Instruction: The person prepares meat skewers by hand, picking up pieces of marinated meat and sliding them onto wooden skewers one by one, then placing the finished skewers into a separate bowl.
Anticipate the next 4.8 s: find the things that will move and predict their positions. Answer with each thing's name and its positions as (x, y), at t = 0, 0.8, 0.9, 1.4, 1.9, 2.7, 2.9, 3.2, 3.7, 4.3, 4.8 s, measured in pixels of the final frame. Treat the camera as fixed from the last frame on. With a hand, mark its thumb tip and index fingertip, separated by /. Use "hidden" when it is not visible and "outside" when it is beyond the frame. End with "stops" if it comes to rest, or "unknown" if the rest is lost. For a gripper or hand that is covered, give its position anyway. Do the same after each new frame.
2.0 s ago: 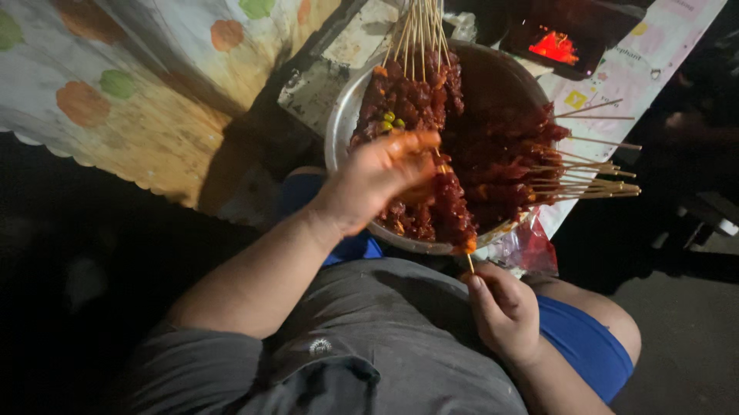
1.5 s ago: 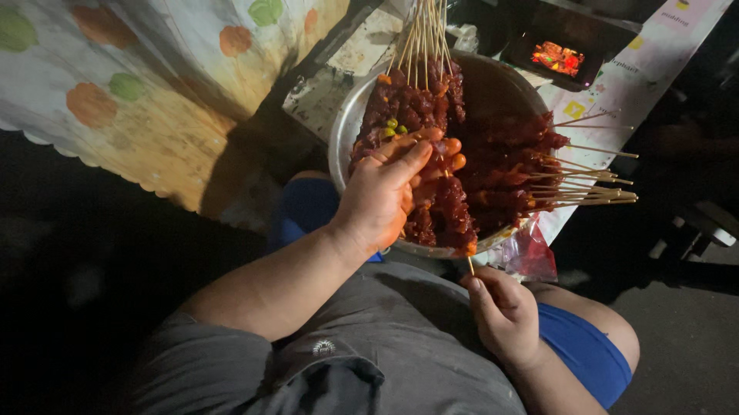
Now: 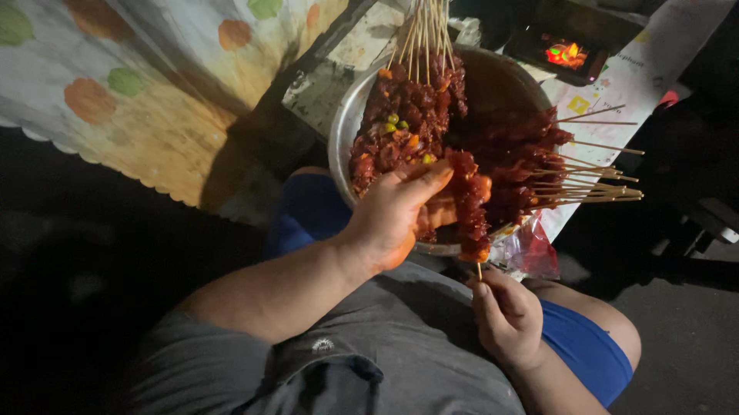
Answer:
wooden skewer of marinated meat: (469, 207) (470, 212) (470, 212) (469, 216) (468, 207) (470, 206) (469, 209) (469, 209) (468, 210) (474, 213) (548, 168)
left hand: (438, 161)/(466, 162) (440, 153)/(459, 151) (444, 157)/(461, 155) (452, 171)/(466, 165) (475, 204)/(486, 198) (483, 248)/(488, 233) (488, 254)/(496, 240) (487, 244)/(495, 223) (480, 223)/(485, 217) (488, 238)/(498, 231) (413, 164)/(409, 121)
right hand: (479, 287)/(475, 282) (486, 289)/(476, 289) (485, 290)/(476, 289) (482, 293)/(472, 292) (482, 289)/(474, 288) (477, 285)/(470, 285) (484, 281)/(475, 284) (479, 283)/(475, 281) (479, 284)/(471, 287) (486, 287)/(479, 288) (596, 234)/(600, 237)

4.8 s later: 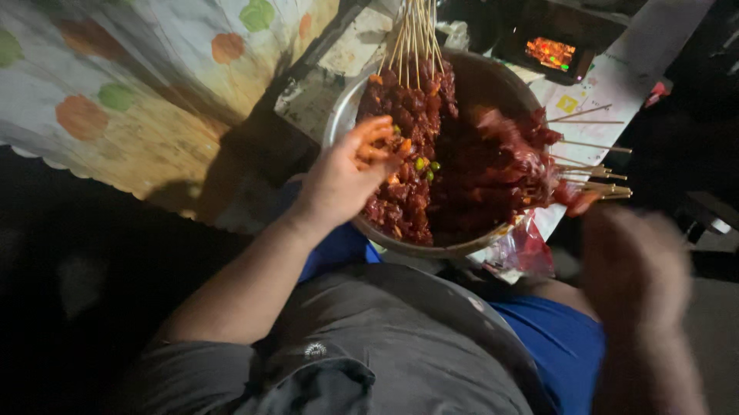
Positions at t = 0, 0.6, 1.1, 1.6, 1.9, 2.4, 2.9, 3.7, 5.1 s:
wooden skewer of marinated meat: (531, 161) (496, 154) (511, 150) stops
wooden skewer of marinated meat: hidden hidden hidden (462, 90) (476, 95) (448, 55) (439, 158) (444, 169) (439, 187)
left hand: (397, 162)/(391, 120) (393, 177)/(396, 146) (458, 122)/(465, 112) (461, 119)/(461, 112) (469, 101)/(468, 95) (454, 79)/(468, 53) (439, 158)/(457, 148) (456, 190)/(466, 198) (418, 137)/(438, 135)
right hand: (584, 225)/(587, 228) (582, 161)/(563, 146) (611, 296)/(621, 290) (585, 310)/(591, 298) (585, 307)/(591, 297) (558, 286)/(569, 263) (465, 253)/(453, 251) (453, 258)/(449, 253) (455, 266)/(449, 265)

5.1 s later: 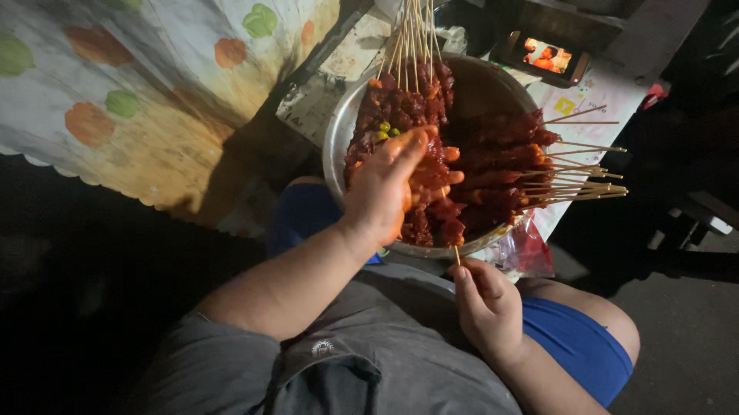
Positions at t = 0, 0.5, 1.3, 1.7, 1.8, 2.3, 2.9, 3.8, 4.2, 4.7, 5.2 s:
wooden skewer of marinated meat: (442, 194) (434, 198) (440, 197) (461, 204) (474, 200) (469, 202) (446, 218) (438, 224) (438, 226) (441, 222) (442, 220)
piece of marinated meat: hidden hidden hidden hidden hidden (386, 179) (390, 152) (408, 163) (413, 175) (415, 169) (420, 177)
left hand: (422, 145)/(441, 143) (416, 143)/(433, 152) (435, 166)/(450, 173) (399, 143)/(399, 130) (390, 150)/(388, 139) (394, 196)/(392, 194) (389, 148)/(402, 136) (404, 154)/(415, 146) (408, 172)/(419, 160) (412, 161)/(434, 169) (414, 171)/(438, 175)
right hand: (458, 272)/(452, 271) (454, 281)/(448, 279) (454, 274)/(448, 275) (480, 275)/(473, 273) (487, 273)/(480, 271) (486, 277)/(477, 275) (477, 289)/(469, 283) (470, 292)/(465, 287) stops

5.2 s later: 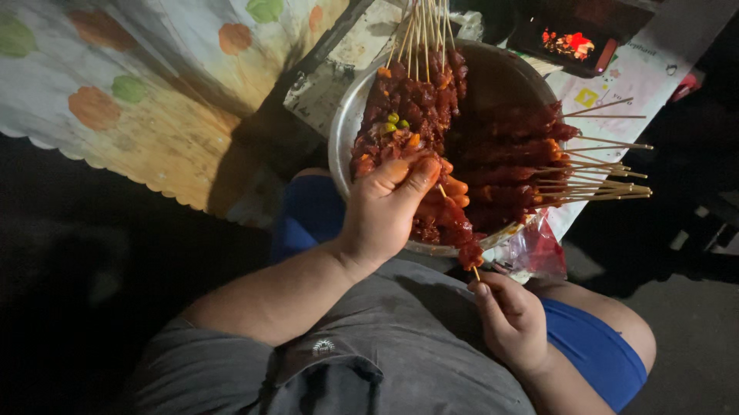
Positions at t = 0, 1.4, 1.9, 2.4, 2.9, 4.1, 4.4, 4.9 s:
wooden skewer of marinated meat: (454, 214) (455, 222) (456, 221) (463, 219) (465, 215) (524, 116) (539, 120) (539, 120)
piece of marinated meat: (432, 171) (440, 180) (444, 183) (446, 177) (456, 189) hidden hidden hidden
left hand: (426, 164)/(451, 168) (427, 173)/(453, 166) (433, 175)/(456, 173) (464, 206)/(477, 202) (482, 237)/(489, 210) (418, 187)/(419, 149) (416, 184)/(416, 151) (484, 104)/(485, 101)
right hand: (479, 289)/(474, 284) (478, 292)/(474, 289) (482, 294)/(476, 291) (488, 292)/(482, 289) (489, 285)/(482, 282) (602, 94)/(590, 85) (638, 104)/(625, 85) (636, 305)/(645, 300)

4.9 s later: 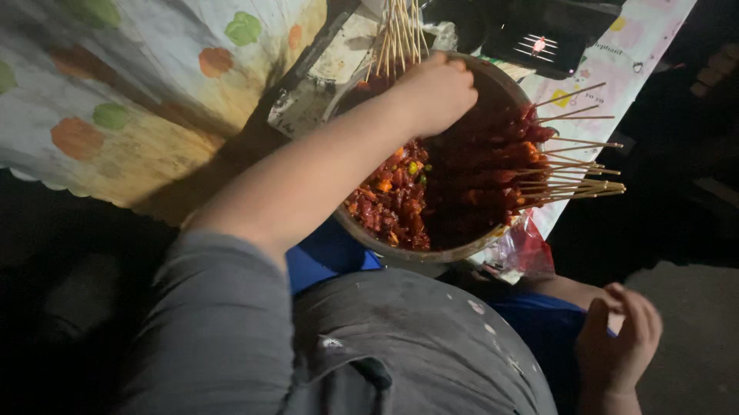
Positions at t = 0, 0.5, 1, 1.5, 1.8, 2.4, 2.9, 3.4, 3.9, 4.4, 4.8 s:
wooden skewer of marinated meat: hidden (448, 81) (468, 97) (432, 164) (438, 175) (439, 193) (441, 201) (434, 211) (426, 211) (426, 209) (452, 193)
left hand: (451, 108)/(453, 105) (453, 105)/(451, 94) (478, 125)/(477, 118) (443, 181)/(455, 168) (443, 191)/(454, 186) (442, 200)/(455, 200) (440, 186)/(461, 199) (424, 169)/(445, 179) (401, 144)/(421, 154) (406, 161)/(425, 162) (352, 149)/(351, 147)
right hand: (610, 297)/(617, 291) (603, 290)/(616, 282) (559, 292)/(561, 266) (451, 255)/(442, 250) (456, 259)/(445, 261) (451, 263)/(443, 268) (454, 265)/(444, 271) (450, 270)/(443, 278) (447, 278)/(440, 284) (450, 275)/(440, 280) (472, 267)/(459, 265)

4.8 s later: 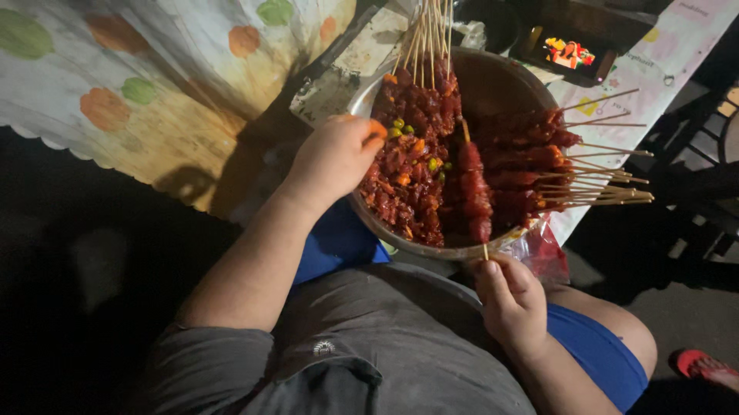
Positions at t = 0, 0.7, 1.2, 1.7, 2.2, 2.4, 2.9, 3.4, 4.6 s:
wooden skewer of marinated meat: (475, 190) (470, 195) (471, 197) (469, 199) (468, 200) (471, 200) (465, 201) (448, 215) (472, 194)
piece of marinated meat: hidden hidden hidden hidden (393, 169) (396, 170) (412, 161) (418, 148) (438, 137)
left hand: (381, 138)/(379, 137) (400, 160)/(400, 154) (383, 154)/(390, 137) (384, 206)/(385, 198) (396, 185)/(398, 170) (397, 178)/(410, 163) (409, 138)/(419, 135) (408, 128)/(420, 128) (448, 139)/(460, 133)
right hand: (489, 265)/(476, 263) (489, 271)/(476, 270) (490, 271)/(478, 270) (488, 273)/(476, 273) (488, 274)/(476, 272) (491, 273)/(478, 271) (487, 274)/(476, 272) (477, 279)/(468, 286) (503, 272)/(497, 278)

